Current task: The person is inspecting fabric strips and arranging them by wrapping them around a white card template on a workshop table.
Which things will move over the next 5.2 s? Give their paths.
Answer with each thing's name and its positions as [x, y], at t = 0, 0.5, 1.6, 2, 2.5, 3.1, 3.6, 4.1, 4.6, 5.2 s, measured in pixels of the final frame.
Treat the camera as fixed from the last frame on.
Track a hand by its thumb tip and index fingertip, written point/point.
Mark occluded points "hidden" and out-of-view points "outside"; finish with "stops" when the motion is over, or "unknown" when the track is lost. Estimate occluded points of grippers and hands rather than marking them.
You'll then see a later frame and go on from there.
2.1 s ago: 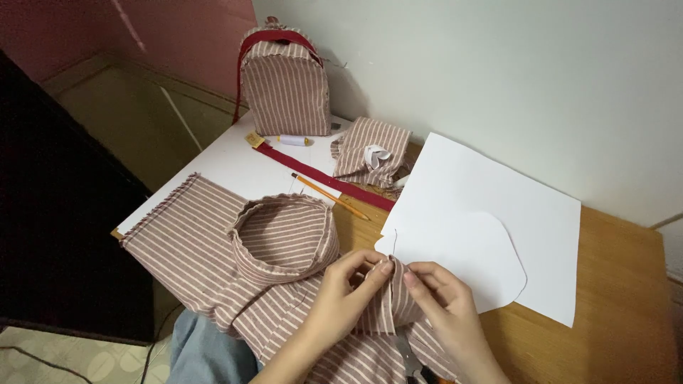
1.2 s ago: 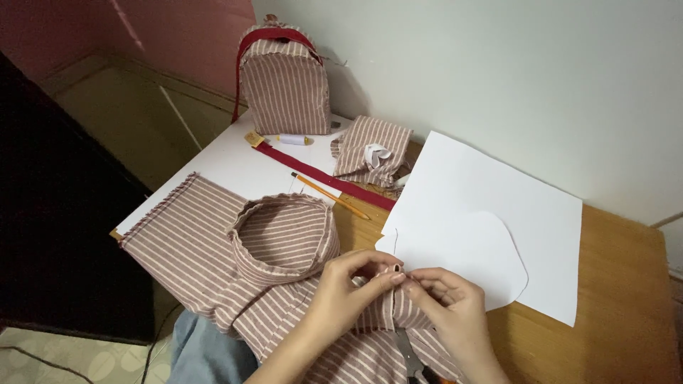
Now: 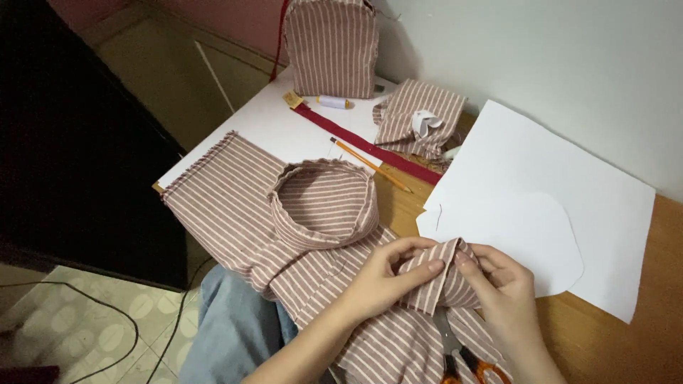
striped fabric strip: [446, 279] [441, 278] [443, 296] [437, 300] [437, 282] [446, 276] [452, 273] [453, 279] [450, 278] [447, 263]
left hand: [438, 265]/[446, 250] [434, 262]/[441, 247] [448, 267]/[454, 266] [452, 273]/[460, 265] [450, 253]/[454, 257] [441, 236]/[447, 245] [459, 237]/[463, 246] [463, 243]/[460, 245] [460, 245]/[465, 235] [444, 233]/[450, 216]
right hand: [459, 259]/[454, 247] [456, 260]/[449, 251] [449, 263]/[446, 252] [448, 262]/[443, 257] [460, 252]/[454, 238] [464, 249]/[456, 240] [470, 246]/[460, 237] [469, 249]/[463, 237] [468, 248]/[458, 236] [448, 258]/[454, 235]

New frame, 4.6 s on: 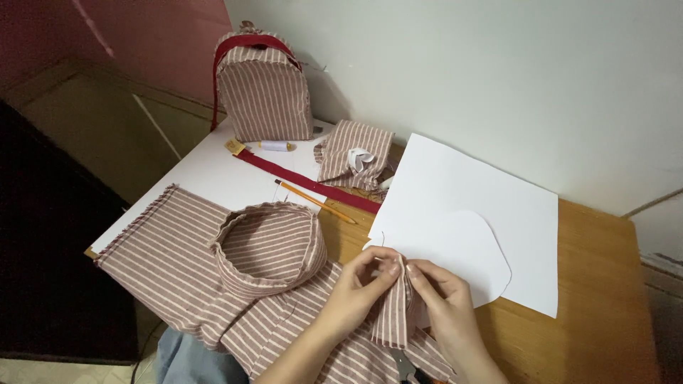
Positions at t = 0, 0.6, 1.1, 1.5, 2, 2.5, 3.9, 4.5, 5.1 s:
striped fabric strip: [397, 304] [393, 290] [399, 288] [392, 286] [404, 276] [382, 302] [336, 251] [431, 240] [429, 238]
left hand: [400, 271]/[404, 261] [385, 262]/[389, 245] [393, 269]/[396, 254] [383, 261]/[387, 250] [391, 266]/[392, 257] [362, 287]/[368, 279] [296, 258]/[305, 232] [378, 253]/[380, 240] [375, 254]/[376, 250]
right hand: [410, 272]/[401, 261] [392, 285]/[397, 262] [401, 287]/[403, 265] [401, 280]/[400, 264] [411, 277]/[413, 270] [385, 315]/[386, 263] [375, 248]/[370, 222] [468, 218]/[474, 219] [469, 225]/[472, 222]

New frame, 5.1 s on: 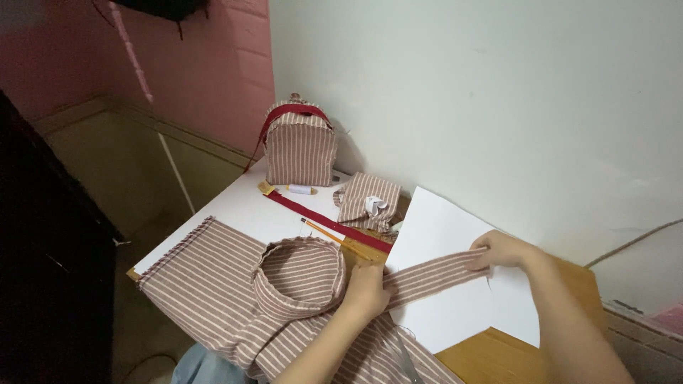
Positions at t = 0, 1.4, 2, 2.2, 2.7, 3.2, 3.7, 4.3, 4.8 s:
striped fabric strip: [435, 275] [456, 250] [436, 252] [435, 264] [434, 272] [435, 276] [437, 279] [441, 278] [444, 281]
rounded white card template: [438, 299] [448, 285] [424, 276] [423, 279] [427, 291] [430, 297] [435, 301] [439, 301] [441, 301]
left hand: [390, 287]/[391, 284] [372, 263]/[367, 230] [367, 260]/[366, 232] [369, 264]/[361, 230] [376, 277]/[363, 241] [372, 279]/[366, 245] [375, 292]/[371, 256] [383, 294]/[377, 255] [394, 297]/[375, 256]
right hand: [468, 266]/[470, 264] [516, 256]/[524, 250] [477, 254]/[482, 249] [475, 259]/[480, 256] [473, 264]/[487, 260] [473, 265]/[484, 258] [476, 267]/[503, 263] [480, 267]/[507, 263] [485, 266]/[501, 259]

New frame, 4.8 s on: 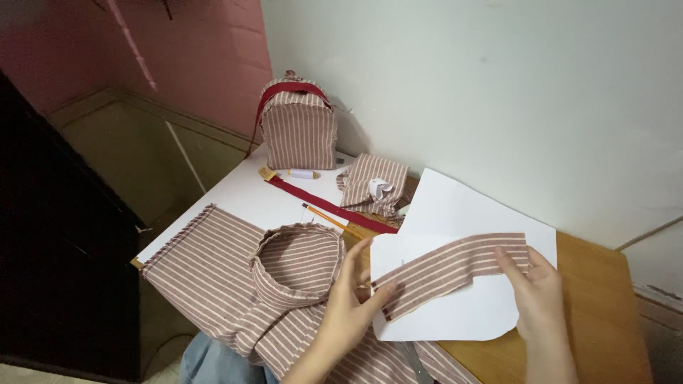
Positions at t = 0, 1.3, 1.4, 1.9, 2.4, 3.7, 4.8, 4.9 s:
striped fabric strip: [448, 268] [439, 263] [434, 263] [432, 266] [440, 287] [464, 296] [439, 297] [439, 296]
rounded white card template: [445, 289] [432, 293] [429, 289] [426, 295] [438, 320] [445, 336] stops
left hand: [392, 286]/[373, 242] [361, 263]/[363, 286] [358, 261]/[361, 280] [363, 272]/[369, 270] [385, 291]/[382, 276] [420, 299]/[422, 298] [395, 284]/[392, 284] [392, 284]/[388, 280]
right hand: [495, 251]/[514, 244] [503, 256]/[506, 243] [499, 259]/[503, 243] [493, 256]/[494, 246] [490, 264]/[484, 272] [522, 257]/[521, 255] [492, 278]/[494, 280] [489, 277]/[490, 283]

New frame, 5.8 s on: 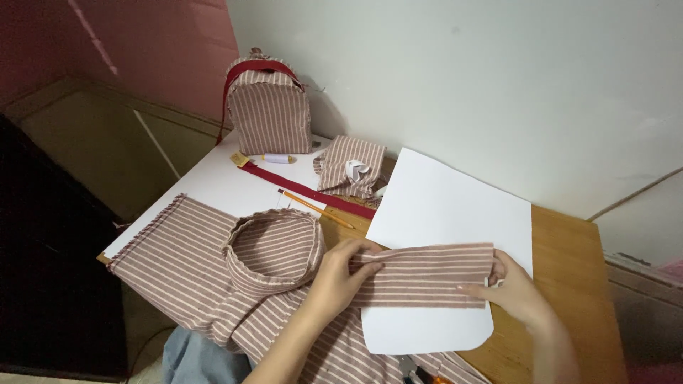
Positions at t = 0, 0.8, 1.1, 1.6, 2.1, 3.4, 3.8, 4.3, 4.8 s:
left hand: [380, 268]/[380, 253] [376, 268]/[375, 249] [375, 268]/[374, 248] [374, 265]/[372, 245] [366, 256]/[374, 245] [363, 254]/[360, 230] [362, 254]/[362, 239] [366, 255]/[367, 246] [375, 260]/[369, 237]
right hand: [462, 289]/[478, 254] [476, 300]/[474, 269] [490, 275]/[481, 277] [487, 292]/[482, 276] [496, 287]/[489, 270] [496, 276]/[484, 269] [492, 276]/[483, 268] [494, 279]/[488, 266] [496, 276]/[492, 262]

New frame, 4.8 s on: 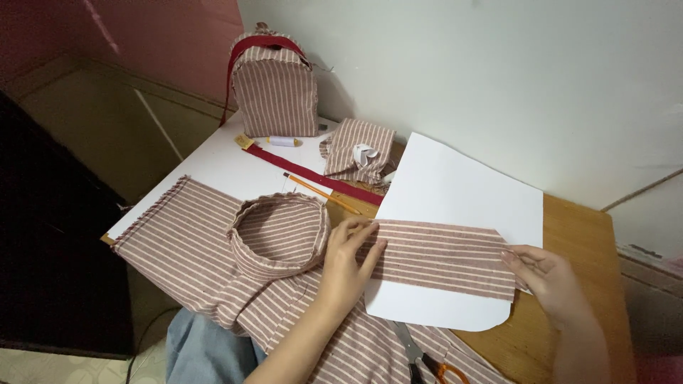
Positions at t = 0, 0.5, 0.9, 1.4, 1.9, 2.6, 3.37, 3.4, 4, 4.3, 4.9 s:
left hand: [383, 246]/[377, 223] [380, 243]/[382, 235] [380, 243]/[385, 238] [379, 245]/[384, 241] [378, 244]/[384, 241] [377, 242]/[378, 249] [377, 240]/[367, 254] [377, 241]/[368, 254] [376, 243]/[372, 252] stops
right hand: [505, 265]/[501, 251] [507, 263]/[502, 251] [509, 263]/[503, 255] [505, 261]/[497, 258] [507, 260]/[496, 259] [507, 259]/[498, 263] [505, 257]/[496, 262] [505, 257]/[496, 262] [516, 254]/[501, 251] [514, 274]/[510, 264] [510, 275]/[507, 263]

